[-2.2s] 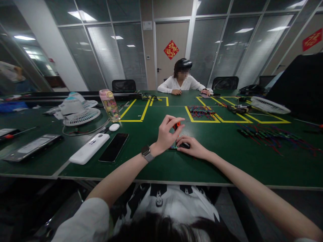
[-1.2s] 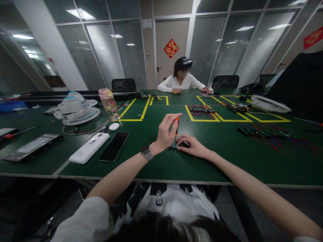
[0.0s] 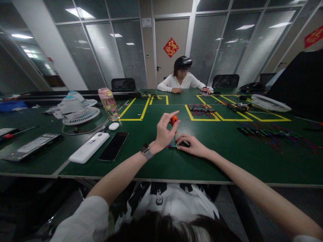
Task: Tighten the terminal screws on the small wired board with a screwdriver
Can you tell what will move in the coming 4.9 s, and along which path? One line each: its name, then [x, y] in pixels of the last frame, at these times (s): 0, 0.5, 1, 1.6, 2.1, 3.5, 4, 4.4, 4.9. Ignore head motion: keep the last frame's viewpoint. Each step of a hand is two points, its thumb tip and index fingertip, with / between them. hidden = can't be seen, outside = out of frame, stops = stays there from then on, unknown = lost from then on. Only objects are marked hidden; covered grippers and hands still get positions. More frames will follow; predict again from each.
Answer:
left hand: [179, 121]/[180, 113] [175, 121]/[181, 113] [175, 121]/[181, 115] [176, 122]/[183, 114] [181, 123]/[182, 118] [180, 123]/[183, 118] stops

